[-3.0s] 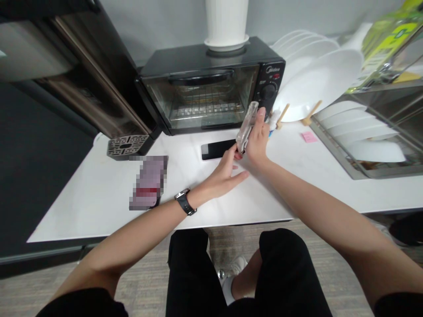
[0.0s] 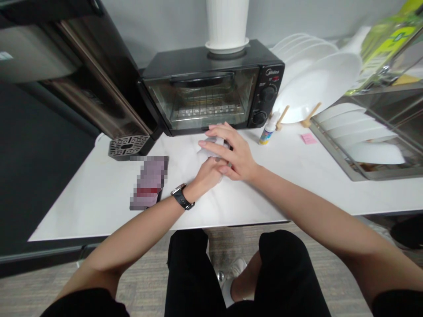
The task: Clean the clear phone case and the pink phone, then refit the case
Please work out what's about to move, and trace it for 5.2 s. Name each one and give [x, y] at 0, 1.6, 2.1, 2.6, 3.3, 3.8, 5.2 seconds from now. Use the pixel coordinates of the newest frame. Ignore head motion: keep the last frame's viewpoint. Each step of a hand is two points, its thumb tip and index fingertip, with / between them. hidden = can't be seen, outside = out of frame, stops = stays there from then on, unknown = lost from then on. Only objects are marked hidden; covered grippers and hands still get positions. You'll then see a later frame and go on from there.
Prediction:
clear phone case: hidden [225, 153] [234, 159] [248, 179] [259, 178] [256, 182] [259, 177]
white cleaning wipe: [210, 150] [223, 136] [240, 141] [263, 178] [275, 175] [263, 181] [249, 183]
left hand: [229, 160]/[239, 158] [231, 160]/[235, 156] [241, 166]/[246, 151] [251, 200]/[256, 153] [251, 199]/[254, 150] [244, 198]/[252, 154] [246, 201]/[247, 150]
right hand: [218, 176]/[203, 150] [225, 165]/[217, 135] [246, 132]/[237, 138] [272, 183]/[266, 179] [250, 205]/[252, 174] [250, 208]/[254, 173] [240, 222]/[237, 184]

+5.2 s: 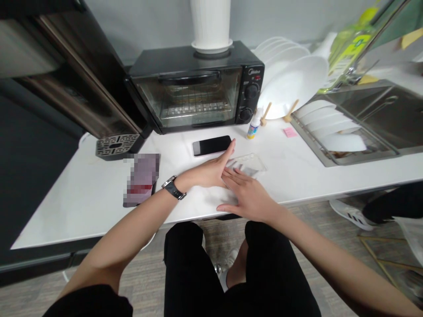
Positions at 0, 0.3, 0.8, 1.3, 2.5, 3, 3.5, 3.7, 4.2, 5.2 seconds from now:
clear phone case: [245, 166] [245, 168] [246, 169] [247, 168] [244, 168] [247, 170] [244, 170] [255, 169] [236, 173] [227, 174]
pink phone: [212, 145] [212, 145] [212, 145] [212, 145] [212, 145] [212, 145] [212, 145] [212, 145] [212, 145] [224, 136]
white cleaning wipe: [237, 172] [257, 164] [238, 175] [242, 174] [254, 166] [256, 170] [243, 170] [258, 168] [239, 169] [265, 152]
left hand: [235, 189]/[233, 143] [237, 191]/[235, 141] [236, 192]/[235, 142] [237, 194]/[236, 143] [238, 191]/[241, 145] [238, 191]/[237, 144] [236, 192]/[234, 144] [236, 192]/[237, 145] [232, 171]/[245, 137] [220, 132]/[234, 132]
right hand: [230, 207]/[226, 174] [240, 194]/[239, 164] [232, 207]/[229, 172] [234, 208]/[231, 174] [255, 182]/[250, 161] [240, 196]/[236, 170] [233, 206]/[225, 176] [248, 191]/[244, 165] [233, 188]/[220, 176] [275, 163]/[279, 136]

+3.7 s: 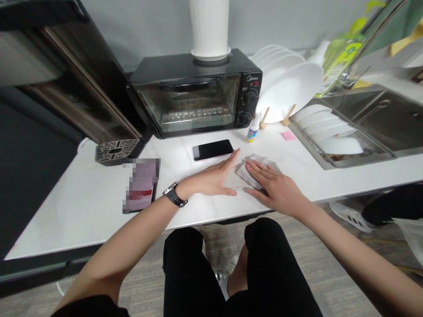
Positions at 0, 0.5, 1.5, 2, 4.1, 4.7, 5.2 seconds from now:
clear phone case: [254, 172] [237, 177] [227, 178] stops
pink phone: [213, 150] [213, 150] [224, 139] [217, 153] hidden [214, 153] [201, 143]
white cleaning wipe: [258, 172] [239, 173] [265, 156] [212, 128] [203, 134] [211, 125] [208, 139]
left hand: [237, 196]/[237, 149] [233, 175]/[244, 141] [220, 137]/[233, 137] [210, 143]/[226, 137] unknown
right hand: [249, 195]/[244, 169] [234, 192]/[220, 181] [275, 166]/[278, 140] [231, 131]/[213, 116] [212, 154]/[205, 127] [213, 151]/[207, 124] [215, 156]/[203, 145]

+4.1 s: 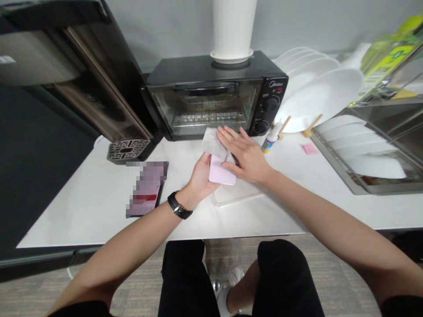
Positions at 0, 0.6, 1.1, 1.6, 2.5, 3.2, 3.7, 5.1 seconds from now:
pink phone: hidden [226, 163] [214, 151] [216, 153] [217, 152] [211, 148] [218, 156] [212, 156]
white cleaning wipe: [217, 144] [227, 136] [222, 150] [214, 157] [227, 146] [224, 145] [215, 159] [214, 164]
right hand: [225, 167]/[221, 137] [226, 164]/[223, 135] [228, 170]/[216, 157] [222, 185]/[208, 165] [230, 165]/[220, 152] [225, 171]/[215, 151] [218, 191]/[206, 160] [218, 195]/[203, 166]

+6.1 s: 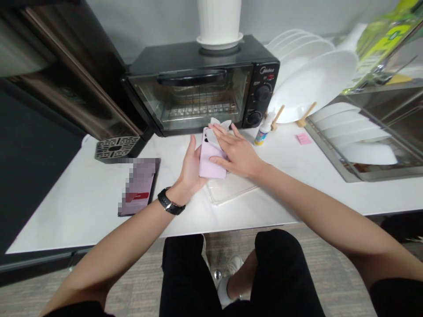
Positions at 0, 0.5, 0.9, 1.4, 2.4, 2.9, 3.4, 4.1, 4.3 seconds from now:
pink phone: [213, 153] [195, 144] [209, 151] [205, 148] [198, 143] [199, 146] [206, 150] [202, 148] [210, 151]
white cleaning wipe: [220, 132] [209, 145] [204, 151] [213, 142] [214, 144] [207, 154] [206, 153] [206, 153] [220, 132]
left hand: [196, 140]/[215, 135] [182, 137]/[204, 130] [192, 138]/[217, 136] unknown
right hand: [214, 164]/[209, 132] [212, 175]/[202, 149] [210, 184]/[198, 151] [212, 167]/[209, 137] [215, 167]/[206, 145] [212, 179]/[198, 157] [211, 180]/[197, 156] [214, 175]/[199, 159] [219, 154]/[212, 133]

